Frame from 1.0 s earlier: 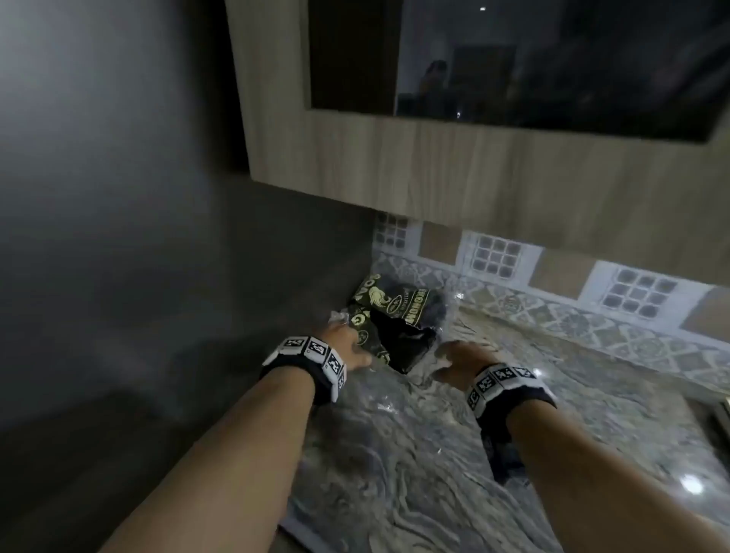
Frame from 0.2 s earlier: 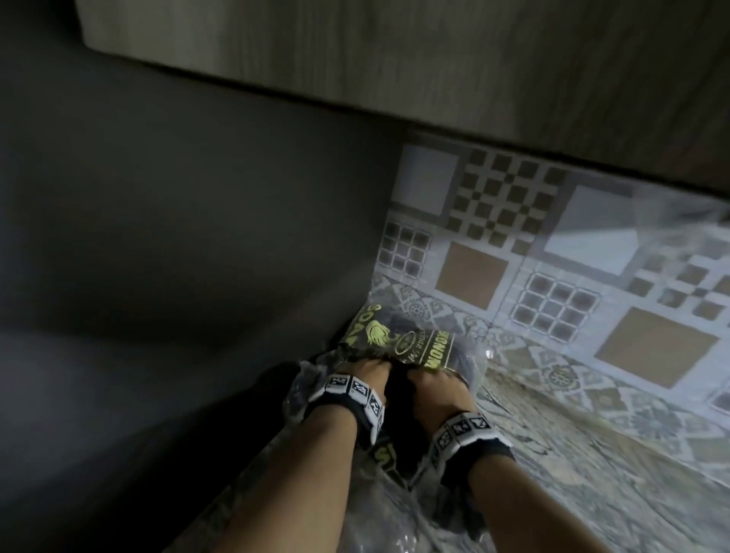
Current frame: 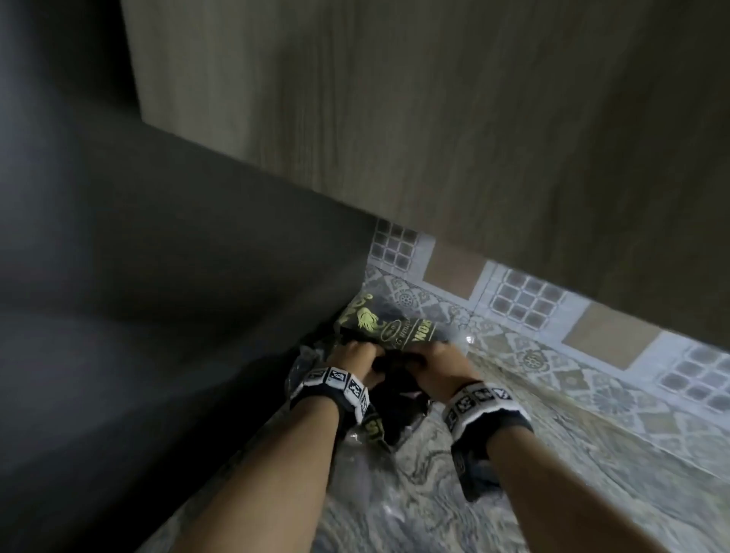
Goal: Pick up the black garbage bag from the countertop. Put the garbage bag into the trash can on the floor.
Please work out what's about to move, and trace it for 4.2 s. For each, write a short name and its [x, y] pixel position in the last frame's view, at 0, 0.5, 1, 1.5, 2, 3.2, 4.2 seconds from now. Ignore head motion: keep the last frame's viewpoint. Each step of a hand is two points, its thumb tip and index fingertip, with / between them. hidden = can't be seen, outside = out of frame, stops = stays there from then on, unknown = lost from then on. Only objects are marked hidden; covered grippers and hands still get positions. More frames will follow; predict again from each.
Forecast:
black garbage bag: [396, 388] [267, 517] hidden hidden hidden outside outside
left hand: [384, 377]/[387, 360] [236, 514]/[220, 486] unknown
right hand: [410, 365]/[398, 357] outside/[345, 442] unknown

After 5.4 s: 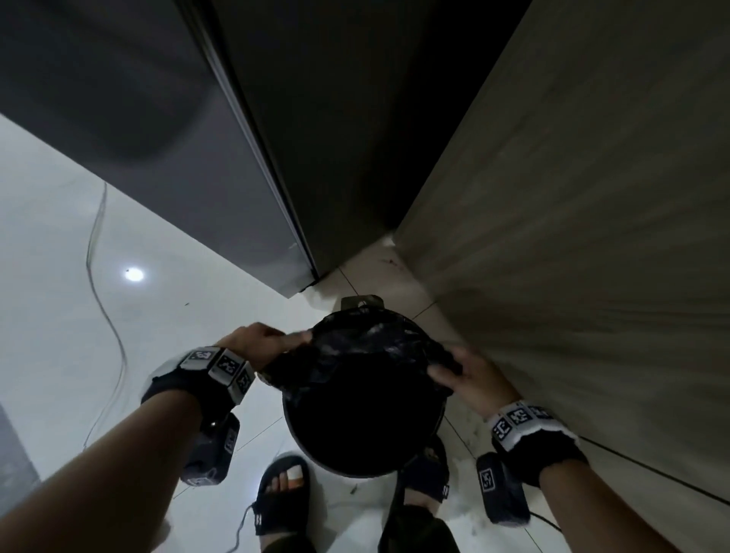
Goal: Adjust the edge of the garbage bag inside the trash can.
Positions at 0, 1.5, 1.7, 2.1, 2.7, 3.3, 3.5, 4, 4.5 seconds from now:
black garbage bag: [363, 348] [349, 339] [350, 337] [344, 359] [342, 358] [342, 361] [344, 363] [347, 363] [375, 321]
round pedal trash can: [364, 393] [351, 353] [351, 355] [344, 363] [343, 360] [343, 364] [346, 368] [348, 365] [375, 326]
left hand: [308, 338]/[296, 355] [297, 372]/[278, 353] [285, 376]/[287, 322] [271, 464]/[279, 463] [260, 348]/[267, 350] [324, 303]/[331, 277] [319, 303]/[324, 272] [267, 381]/[273, 338] [287, 323]/[307, 278]
right hand: [431, 367]/[430, 351] [414, 392]/[411, 368] [431, 395]/[423, 350] [416, 430]/[408, 429] [421, 351]/[424, 333] [354, 294]/[353, 277] [370, 299]/[377, 283] [432, 370]/[413, 327] [453, 348]/[450, 302]

